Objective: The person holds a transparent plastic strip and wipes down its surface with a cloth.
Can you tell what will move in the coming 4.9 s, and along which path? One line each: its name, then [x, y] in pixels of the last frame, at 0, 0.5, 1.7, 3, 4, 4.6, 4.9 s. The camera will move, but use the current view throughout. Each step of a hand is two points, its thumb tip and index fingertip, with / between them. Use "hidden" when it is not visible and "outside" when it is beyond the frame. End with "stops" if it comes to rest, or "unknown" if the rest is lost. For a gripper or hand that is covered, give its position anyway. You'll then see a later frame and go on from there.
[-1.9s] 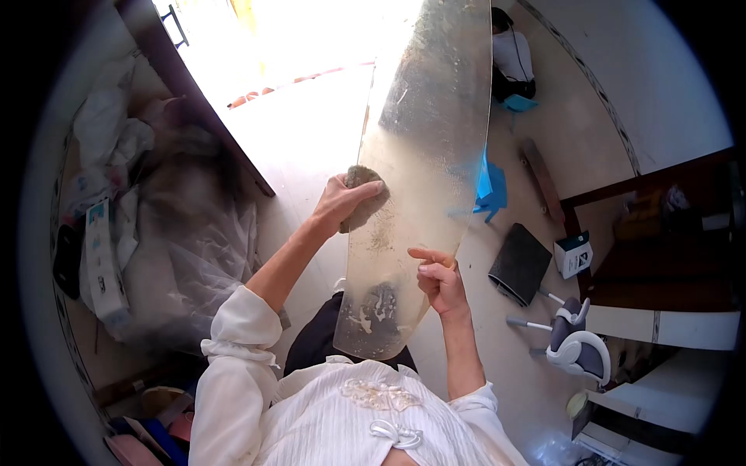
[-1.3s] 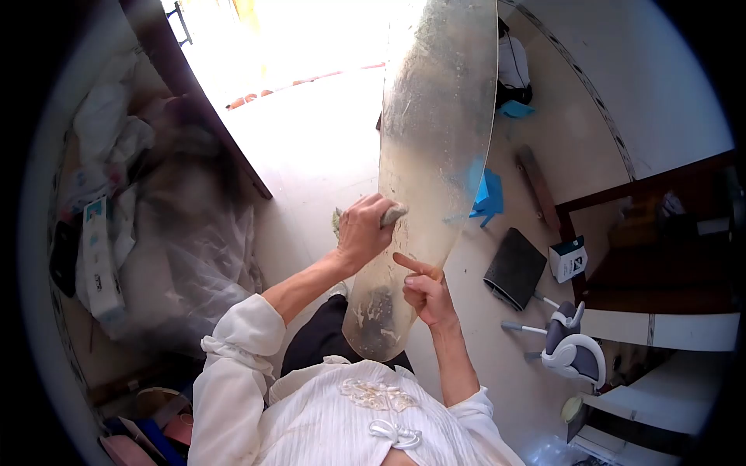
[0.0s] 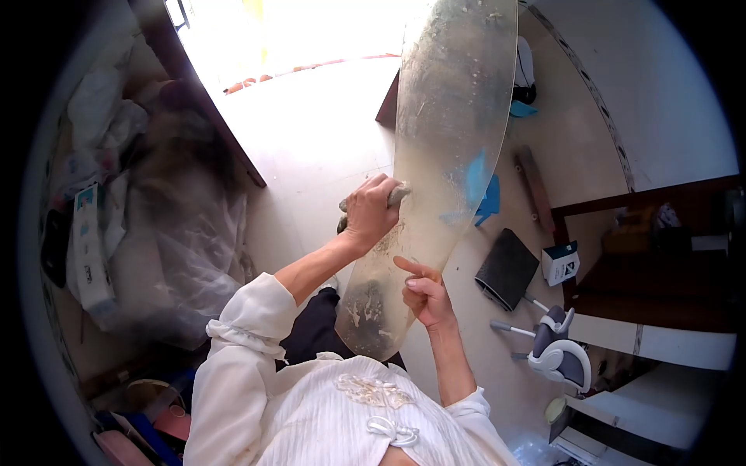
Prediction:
transparent plastic strip: [444, 167] [446, 165] [432, 173] [430, 177] [425, 181] stops
gray-green cloth: [387, 198] [391, 201] [361, 199] [359, 202] [353, 205] [351, 205] [348, 189]
left hand: [394, 197]/[397, 190] [401, 200]/[399, 196] [386, 196]/[375, 200] [384, 196]/[373, 202] [377, 193]/[365, 198] [377, 193]/[365, 196] [362, 170]/[358, 171]

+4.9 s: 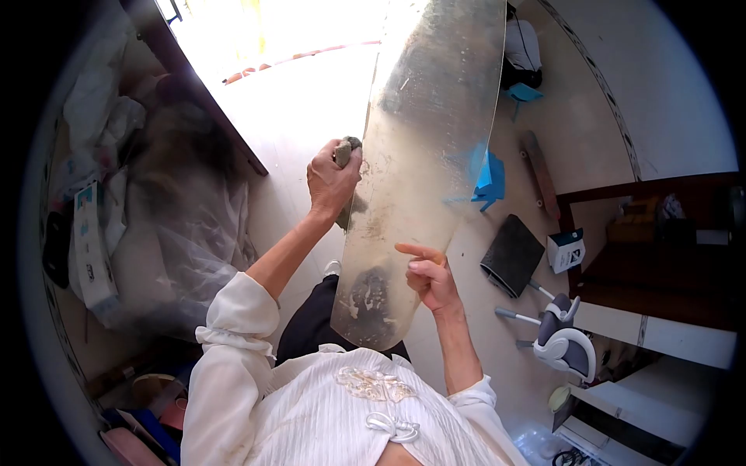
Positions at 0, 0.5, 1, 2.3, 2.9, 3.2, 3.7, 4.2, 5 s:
transparent plastic strip: [422, 165] [449, 160] [440, 163] [436, 170] [433, 170] [426, 172] [417, 164] [431, 164] [414, 154]
gray-green cloth: [347, 175] [394, 204] [356, 209] [358, 202] [357, 200] [353, 201] [364, 240] [352, 213] [352, 205]
left hand: [362, 155]/[358, 156] [398, 204]/[403, 197] [384, 172]/[378, 175] [388, 180]/[380, 183] [382, 173]/[373, 181] [375, 174]/[367, 181] [402, 249]/[406, 241] [389, 194]/[388, 189] [369, 199]/[369, 201]
right hand: [413, 268]/[397, 246] [415, 278]/[397, 248] [433, 279]/[414, 253] [424, 278]/[409, 258] [424, 275]/[408, 256] [422, 273]/[405, 253] [416, 264]/[396, 222] [411, 276]/[391, 232] [413, 242]/[410, 224]

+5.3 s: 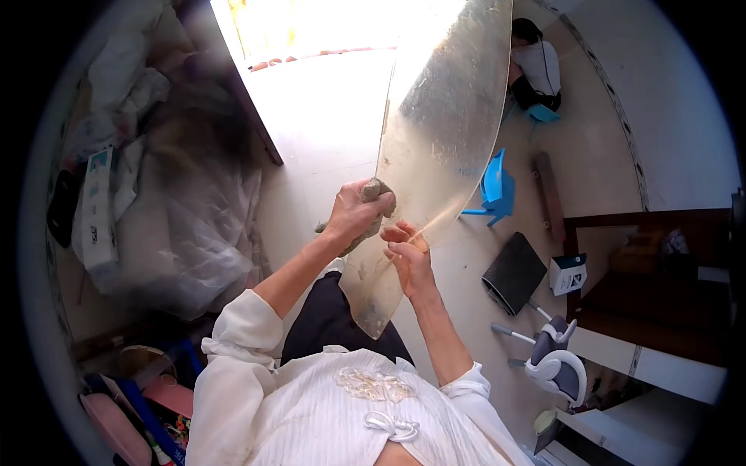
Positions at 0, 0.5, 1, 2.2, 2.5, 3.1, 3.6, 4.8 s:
transparent plastic strip: [435, 151] [442, 174] [451, 165] [451, 175] [442, 173] [436, 178] stops
gray-green cloth: [371, 207] [387, 229] [417, 216] [409, 241] [407, 248] [401, 270] [402, 263] [400, 272]
left hand: [390, 198]/[389, 204] [404, 201]/[397, 203] [422, 229]/[428, 221] [414, 218]/[420, 215] [423, 210]/[425, 206] [405, 250]/[410, 245] [407, 243]/[411, 238] [412, 248]/[415, 239]
right hand: [393, 245]/[399, 221] [416, 246]/[416, 238] [416, 255]/[418, 232] [420, 242]/[421, 253] [407, 255]/[415, 268] [417, 257]/[420, 262] stops

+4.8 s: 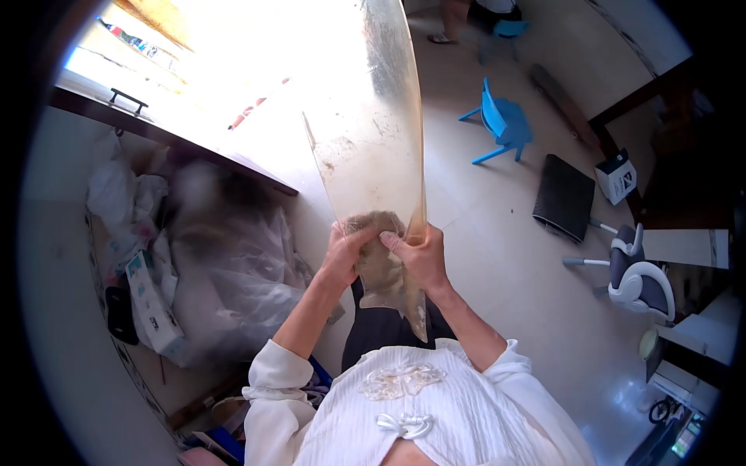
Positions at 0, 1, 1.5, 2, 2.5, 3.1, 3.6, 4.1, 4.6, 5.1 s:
transparent plastic strip: [368, 146] [383, 144] [378, 140] [385, 138] [383, 134] [388, 134] [392, 133] [393, 145] [392, 138] [390, 135]
gray-green cloth: [378, 250] [325, 229] [368, 216] [357, 189] [364, 195] [366, 180] [365, 178] [347, 176] [367, 169] [360, 183]
left hand: [377, 222]/[381, 211] [321, 195]/[324, 190] [381, 215]/[387, 205] [365, 177]/[373, 164] [380, 201]/[384, 197] [380, 188]/[390, 178] [370, 164]/[374, 154] [380, 165]/[363, 146] [384, 182]/[393, 173] [373, 165]/[382, 156]
right hand: [383, 233]/[395, 235] [397, 221]/[410, 225] [396, 243]/[386, 209] [392, 242]/[379, 217] [397, 235]/[385, 216] [397, 231]/[386, 215] [396, 232]/[385, 216] [392, 237]/[383, 223] [399, 225]/[390, 211] [394, 233]/[384, 220]

